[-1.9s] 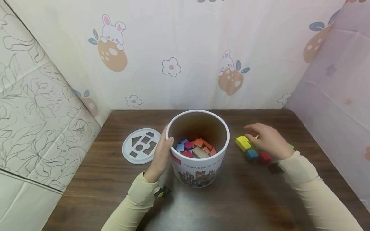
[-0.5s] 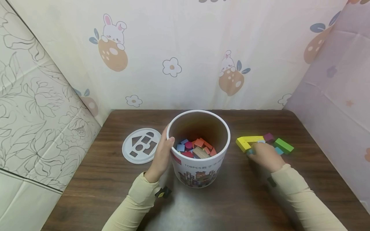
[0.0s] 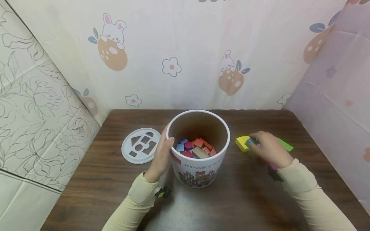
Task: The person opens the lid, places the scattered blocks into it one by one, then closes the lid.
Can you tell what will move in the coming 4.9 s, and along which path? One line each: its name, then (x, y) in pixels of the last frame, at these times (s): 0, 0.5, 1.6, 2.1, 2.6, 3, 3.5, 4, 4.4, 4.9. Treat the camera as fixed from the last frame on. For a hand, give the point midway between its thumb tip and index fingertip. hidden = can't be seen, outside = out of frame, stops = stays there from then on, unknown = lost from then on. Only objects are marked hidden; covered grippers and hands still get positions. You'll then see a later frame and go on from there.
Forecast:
teal blue cube: (253, 142) (240, 130) (191, 135) (189, 138) hidden hidden hidden hidden hidden hidden
right hand: (256, 141) (244, 128) (195, 136) (193, 141) (195, 140) (213, 121) (240, 117) (247, 130) (247, 138) (246, 141)

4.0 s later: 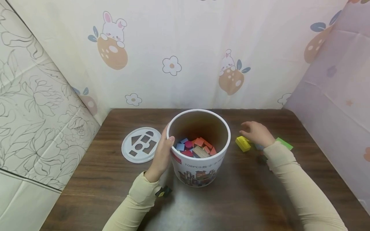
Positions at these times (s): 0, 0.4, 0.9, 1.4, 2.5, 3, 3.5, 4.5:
thick yellow rectangular block: (243, 144) (242, 144) (242, 143) (243, 138) (230, 114) (202, 122) (191, 135) (190, 149)
right hand: (247, 129) (247, 138) (246, 140) (249, 136) (231, 112) (203, 122) (192, 137) (198, 137)

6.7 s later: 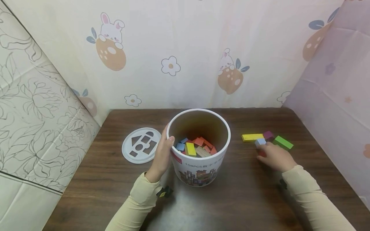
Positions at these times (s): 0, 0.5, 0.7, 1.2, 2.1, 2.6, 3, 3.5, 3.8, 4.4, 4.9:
red cube: (262, 154) (262, 154) (263, 154) (261, 142) (228, 116) (202, 127) (192, 137) (194, 138) (199, 141) (210, 146) (210, 146)
right hand: (264, 155) (264, 156) (265, 156) (264, 144) (229, 120) (203, 132) (195, 142) (197, 144) (197, 143) (220, 121) (263, 115)

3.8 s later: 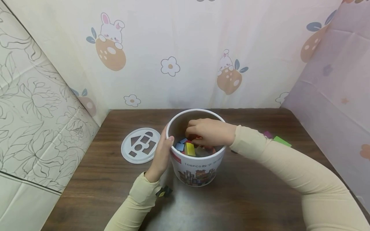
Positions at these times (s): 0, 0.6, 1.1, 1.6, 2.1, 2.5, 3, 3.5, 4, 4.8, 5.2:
red cube: (198, 141) (209, 146) stops
magenta rectangular block: (276, 165) (276, 165) (276, 165) (276, 165) (276, 165) (277, 165) (276, 157) (267, 139) (247, 123) (197, 128) (190, 133)
right hand: (196, 143) (219, 121) (261, 116) (281, 142) (282, 163) (281, 167) (279, 160) (272, 143) (250, 129) (202, 133) (195, 138)

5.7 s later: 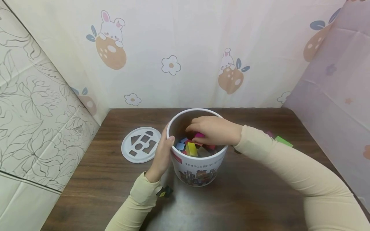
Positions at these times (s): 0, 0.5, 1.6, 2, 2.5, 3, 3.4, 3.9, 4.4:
teal cube: (276, 151) (276, 151) (276, 151) (274, 149) (275, 148) (271, 142) (262, 130) (241, 121) (209, 125)
right hand: (196, 139) (212, 126) (273, 138) (277, 147) (280, 148) (275, 139) (267, 127) (246, 120) (212, 126)

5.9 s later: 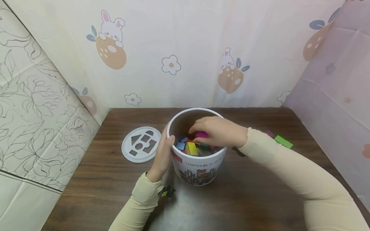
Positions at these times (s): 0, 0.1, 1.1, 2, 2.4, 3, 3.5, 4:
green rectangular block: (283, 142) (283, 142) (283, 142) (280, 141) (281, 138) (274, 119) (251, 111) (216, 118)
right hand: (198, 139) (200, 137) (273, 122) (286, 141) (290, 136) (282, 117) (258, 110) (222, 116)

